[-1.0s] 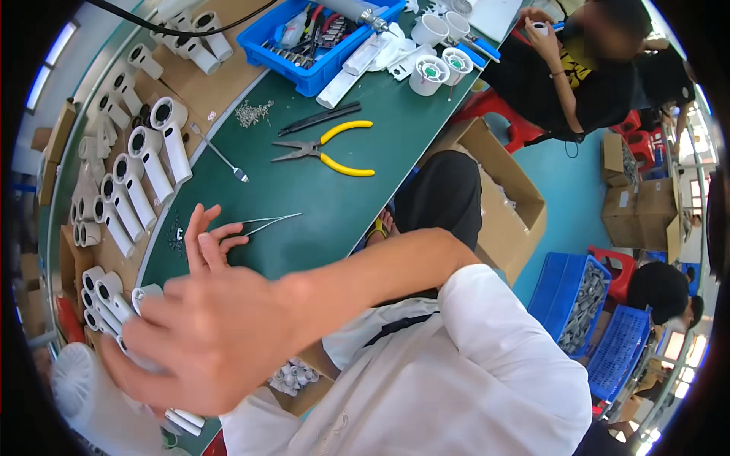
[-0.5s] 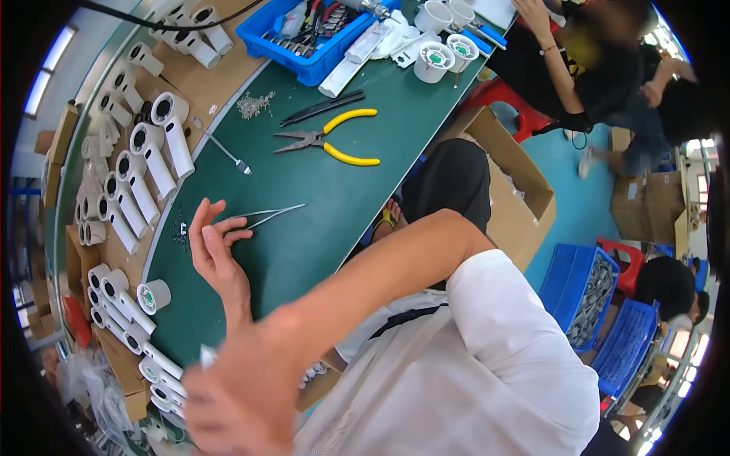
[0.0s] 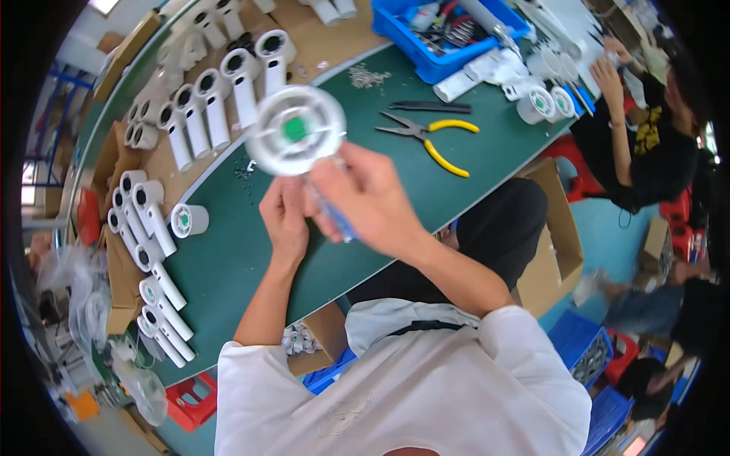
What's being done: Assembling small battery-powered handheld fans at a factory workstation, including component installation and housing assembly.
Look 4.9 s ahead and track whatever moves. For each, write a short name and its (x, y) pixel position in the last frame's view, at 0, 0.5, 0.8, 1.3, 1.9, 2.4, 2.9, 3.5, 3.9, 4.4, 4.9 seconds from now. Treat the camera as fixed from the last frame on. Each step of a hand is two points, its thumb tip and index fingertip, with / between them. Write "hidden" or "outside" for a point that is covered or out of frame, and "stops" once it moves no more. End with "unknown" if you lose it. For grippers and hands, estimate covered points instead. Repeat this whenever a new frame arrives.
white handheld fan assembly with exposed blue battery: (305, 154) (537, 337) (526, 270) (491, 337) (418, 117) (347, 158) (345, 162) (323, 181) (304, 174) (303, 167) (311, 169)
left hand: (292, 181)/(305, 174) (304, 174)/(321, 162) (311, 174)/(322, 163) (317, 176)/(320, 164) (330, 187)/(331, 167) (309, 180)/(310, 162) (312, 184)/(315, 170) (333, 199)/(332, 176) (310, 183)/(319, 166) (312, 184)/(320, 172) (334, 192)/(326, 174)
right hand: (302, 172)/(288, 168) (618, 414)/(641, 393) (600, 433)/(613, 436) outside (458, 143)/(388, 131) (367, 161)/(327, 162) (363, 162)/(324, 169) (348, 186)/(338, 190) (354, 336)/(339, 315) (316, 402)/(291, 408) (464, 200)/(454, 213)

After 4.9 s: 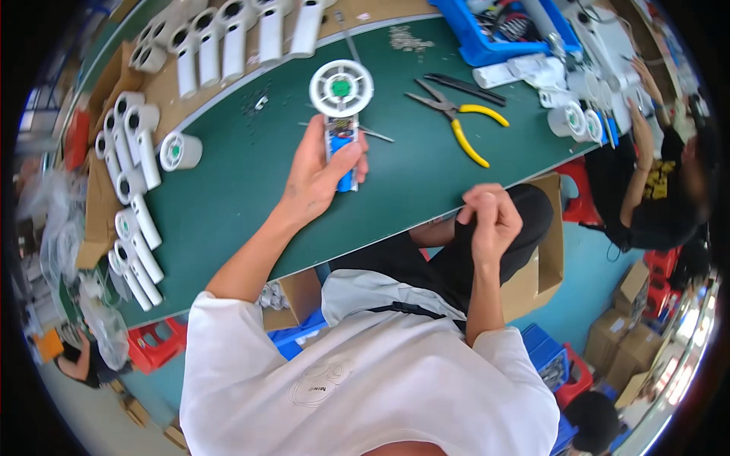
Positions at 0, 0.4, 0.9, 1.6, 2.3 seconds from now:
white handheld fan assembly with exposed blue battery: (341, 115) (356, 117) (339, 112) (334, 109) (353, 115)
left hand: (361, 146)/(354, 125) (373, 150)/(364, 125) (358, 147)/(337, 117) (358, 143)/(337, 113) (366, 151)/(348, 121)
right hand: (487, 193)/(473, 203) (431, 178)/(428, 170) (335, 211)/(358, 200) (327, 191)/(346, 183) (360, 182)/(387, 190)

